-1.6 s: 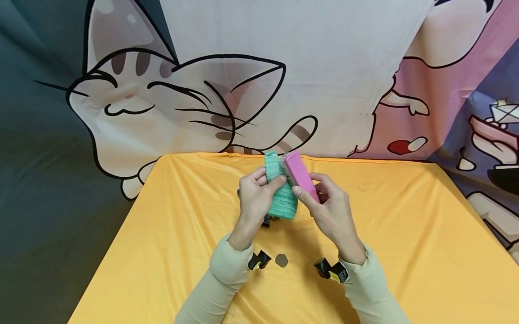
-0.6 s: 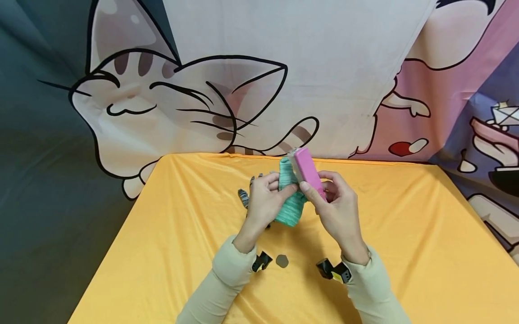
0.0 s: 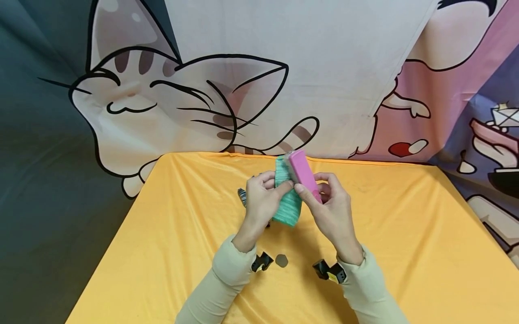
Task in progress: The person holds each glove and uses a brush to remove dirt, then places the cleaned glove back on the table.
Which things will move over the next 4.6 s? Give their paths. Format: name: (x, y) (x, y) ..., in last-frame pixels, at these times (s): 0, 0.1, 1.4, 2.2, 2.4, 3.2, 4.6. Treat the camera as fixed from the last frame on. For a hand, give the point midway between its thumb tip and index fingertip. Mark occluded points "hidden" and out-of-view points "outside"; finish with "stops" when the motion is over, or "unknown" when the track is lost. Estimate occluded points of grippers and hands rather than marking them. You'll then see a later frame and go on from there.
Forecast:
mint green knit glove: (286, 193) (282, 191) (286, 191) (272, 180) (269, 176) (288, 191) (272, 181)
left hand: (291, 180) (287, 176) (290, 178) (267, 162) (263, 160) (291, 177) (270, 166)

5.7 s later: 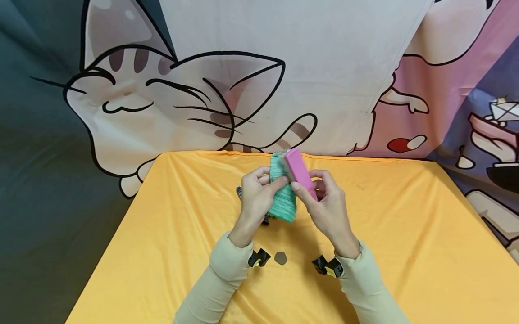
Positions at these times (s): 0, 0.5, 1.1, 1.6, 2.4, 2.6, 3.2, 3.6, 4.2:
mint green knit glove: (282, 190) (270, 182) (282, 188) (283, 190) (270, 183) (268, 183) (280, 190) (276, 188) (271, 184)
left hand: (286, 175) (269, 166) (286, 176) (287, 177) (270, 168) (270, 168) (281, 175) (279, 171) (270, 167)

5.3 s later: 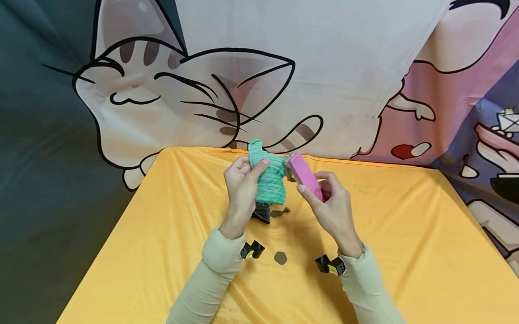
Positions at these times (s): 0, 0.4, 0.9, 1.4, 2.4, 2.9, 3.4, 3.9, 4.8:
mint green knit glove: (269, 175) (276, 178) (287, 187) (285, 188) (283, 187) (283, 183) (281, 185) (278, 197) (288, 184)
left hand: (265, 159) (275, 167) (291, 173) (287, 173) (299, 180) (293, 177) (276, 171) (280, 191) (291, 174)

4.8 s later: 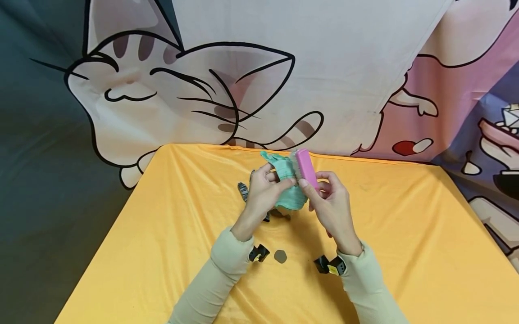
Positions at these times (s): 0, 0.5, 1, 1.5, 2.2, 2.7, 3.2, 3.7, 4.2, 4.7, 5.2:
mint green knit glove: (288, 183) (280, 176) (279, 174) (294, 187) (278, 182) (281, 182) (286, 190) (280, 184) (282, 185) (284, 189) (276, 181)
left hand: (291, 173) (281, 165) (278, 167) (296, 181) (279, 172) (281, 176) (290, 181) (281, 172) (286, 176) (286, 177) (276, 168)

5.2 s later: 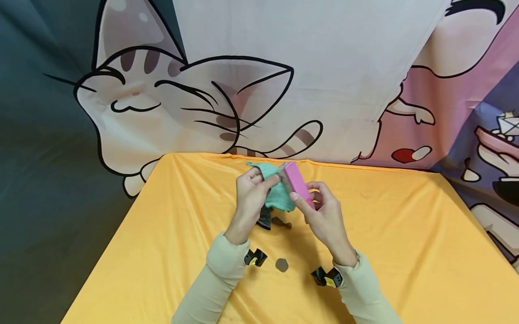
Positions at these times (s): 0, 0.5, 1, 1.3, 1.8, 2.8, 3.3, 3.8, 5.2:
mint green knit glove: (277, 187) (286, 193) (286, 194) (281, 188) (282, 185) (280, 188) (280, 191) (281, 195) (285, 198)
left hand: (276, 175) (288, 182) (288, 182) (281, 177) (280, 175) (279, 175) (282, 180) (284, 184) (288, 185)

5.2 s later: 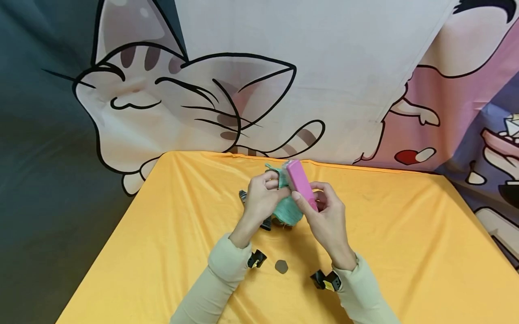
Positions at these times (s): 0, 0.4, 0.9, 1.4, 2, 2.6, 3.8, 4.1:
mint green knit glove: (286, 199) (277, 190) (274, 184) (291, 195) (282, 190) (285, 190) (279, 186) (275, 183)
left hand: (289, 185) (280, 177) (273, 171) (291, 183) (282, 176) (284, 177) (277, 173) (272, 169)

